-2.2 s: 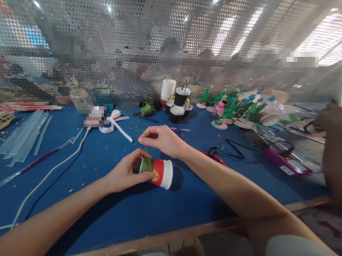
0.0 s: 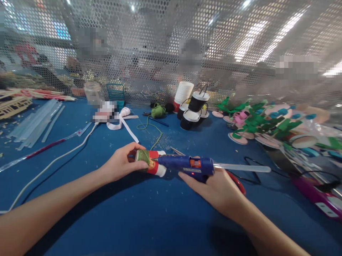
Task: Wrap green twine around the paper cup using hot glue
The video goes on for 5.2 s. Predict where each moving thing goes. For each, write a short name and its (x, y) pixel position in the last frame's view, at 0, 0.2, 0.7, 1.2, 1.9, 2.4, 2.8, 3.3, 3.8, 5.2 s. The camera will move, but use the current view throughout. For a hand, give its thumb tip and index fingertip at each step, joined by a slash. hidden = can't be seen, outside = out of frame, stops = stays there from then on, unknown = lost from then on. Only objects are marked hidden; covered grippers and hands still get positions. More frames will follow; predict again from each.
blue hot glue gun: (190, 166) (189, 167) (190, 169) (190, 167) (188, 162) (186, 159) (187, 160) (188, 164) (185, 170) (186, 168)
left hand: (148, 164)/(146, 153) (149, 165)/(146, 153) (150, 168)/(147, 153) (149, 172)/(149, 153) (148, 176)/(150, 154) (146, 177)/(149, 155) (146, 178)/(149, 155) (147, 176)/(149, 154) (148, 170)/(147, 151) (148, 172)/(148, 152)
right hand: (181, 172)/(184, 174) (180, 173)/(182, 173) (181, 174)/(181, 176) (182, 172)/(183, 173) (181, 169)/(179, 165) (181, 165)/(174, 157) (182, 166)/(174, 159) (183, 168)/(181, 170) (180, 174)/(181, 178) (183, 173)/(185, 180)

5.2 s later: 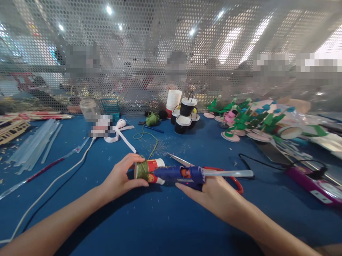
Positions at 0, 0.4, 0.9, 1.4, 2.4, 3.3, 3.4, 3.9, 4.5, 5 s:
red and white paper cup wrapped in twine: (150, 171) (151, 173) (152, 173) (152, 166) (171, 188) (170, 187) (171, 186) (175, 191) (174, 190) (172, 191)
blue hot glue gun: (181, 175) (183, 170) (184, 159) (182, 136) (191, 150) stops
green twine strand: (156, 145) (156, 145) (156, 145) (156, 145) (158, 157) (172, 152) (172, 153) (166, 162) (161, 162) (161, 162)
left hand: (148, 182)/(146, 162) (148, 184)/(147, 163) (149, 189)/(148, 165) (149, 178)/(148, 157) (168, 206)/(170, 178) (169, 199)/(164, 172) (169, 201)/(165, 173) (169, 209)/(168, 178) (168, 206)/(171, 183) (165, 206)/(171, 179)
right hand: (180, 179)/(183, 186) (180, 176)/(183, 180) (178, 169)/(181, 170) (180, 138)/(185, 148) (159, 163)/(159, 171) (173, 150)/(174, 153) (172, 150)/(174, 153) (166, 157)/(167, 161) (162, 164)/(164, 168) (161, 167)/(162, 169)

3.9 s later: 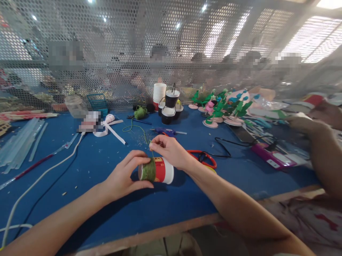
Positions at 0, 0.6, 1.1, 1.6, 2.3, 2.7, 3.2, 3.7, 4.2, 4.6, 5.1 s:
red and white paper cup wrapped in twine: (157, 170) (156, 170) (156, 172) (155, 171) (154, 167) (151, 167) (152, 166) (154, 170) (152, 166) (149, 161) (146, 157)
green twine strand: (151, 149) (147, 150) (147, 151) (147, 151) (148, 148) (146, 150) (148, 149) (145, 150) (141, 137) stops
left hand: (153, 185)/(151, 161) (152, 183)/(153, 164) (151, 186)/(154, 161) (151, 184)/(153, 161) (153, 177)/(147, 154) (152, 167)/(148, 159) (151, 173)/(146, 150) (151, 177)/(151, 154) (150, 174)/(147, 157) (145, 170)/(144, 154) (142, 167)/(141, 150)
right hand: (150, 144)/(151, 148) (147, 151)/(149, 154) (147, 154)/(149, 156) (147, 154)/(148, 157) (150, 148)/(151, 151) (148, 152)/(149, 156) (148, 151)/(148, 153) (146, 157)/(146, 152) (163, 127)/(164, 132) (168, 138)/(175, 141) (169, 134)/(170, 136)

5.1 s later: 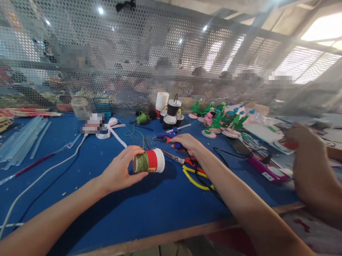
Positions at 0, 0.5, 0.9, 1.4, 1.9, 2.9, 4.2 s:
red and white paper cup wrapped in twine: (149, 161) (144, 163) (143, 163) (143, 163) (143, 162) (143, 164) (146, 168)
blue hot glue gun: (169, 135) (168, 148) (172, 157) (174, 161) (173, 165) (175, 163) (176, 159)
left hand: (145, 170)/(144, 154) (143, 171)/(139, 157) (143, 170)/(139, 156) (143, 169)/(140, 155) (143, 168)/(139, 155) (141, 173)/(141, 156) (142, 177)/(144, 160)
right hand: (171, 140)/(172, 143) (163, 158)/(165, 162) (165, 165)/(169, 169) (167, 167)/(168, 170) (167, 169)/(167, 171) (168, 167)/(169, 171) (169, 165)/(175, 171)

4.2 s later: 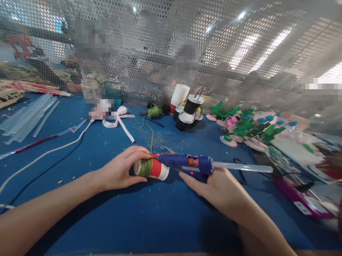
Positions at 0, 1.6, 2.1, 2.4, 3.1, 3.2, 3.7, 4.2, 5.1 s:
red and white paper cup wrapped in twine: (152, 169) (151, 166) (151, 164) (151, 163) (153, 169) (153, 168) (151, 166) (152, 167) (159, 176)
blue hot glue gun: (189, 164) hidden (190, 173) (190, 173) (189, 164) (188, 162) (183, 131) (186, 133) (192, 140)
green twine strand: (152, 137) (152, 137) (152, 137) (152, 137) (152, 137) (152, 137) (152, 137) (152, 137) (168, 147)
left hand: (146, 178)/(151, 159) (149, 176)/(148, 156) (150, 172)/(147, 155) (149, 172)/(146, 154) (148, 181)/(152, 158) (147, 179)/(151, 158) (146, 176)/(149, 158) (146, 178)/(150, 160) (154, 191)/(155, 164)

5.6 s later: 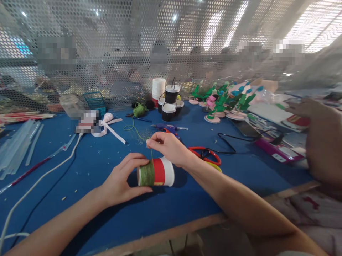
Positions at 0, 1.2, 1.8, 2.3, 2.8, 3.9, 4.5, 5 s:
red and white paper cup wrapped in twine: (156, 173) (155, 169) (153, 168) (155, 173) (156, 175) (149, 165) (146, 161) (146, 162)
blue hot glue gun: (170, 130) (170, 130) (170, 130) (170, 130) (170, 130) (167, 121) (171, 139) (173, 145)
green twine strand: (149, 145) (145, 149) (144, 150) (144, 150) (141, 150) (138, 138) stops
left hand: (152, 188)/(150, 163) (145, 178)/(150, 164) (148, 175)/(146, 159) (150, 183)/(154, 160) (151, 187)/(153, 164) (143, 173)/(148, 160) (138, 169)/(144, 158) (137, 168)/(144, 159)
right hand: (146, 141)/(149, 147) (145, 149)/(150, 154) (144, 150)/(148, 155) (142, 152)/(146, 156) (141, 148)/(145, 153) (170, 133)/(171, 131) (167, 153)/(172, 155) (168, 158)/(182, 164)

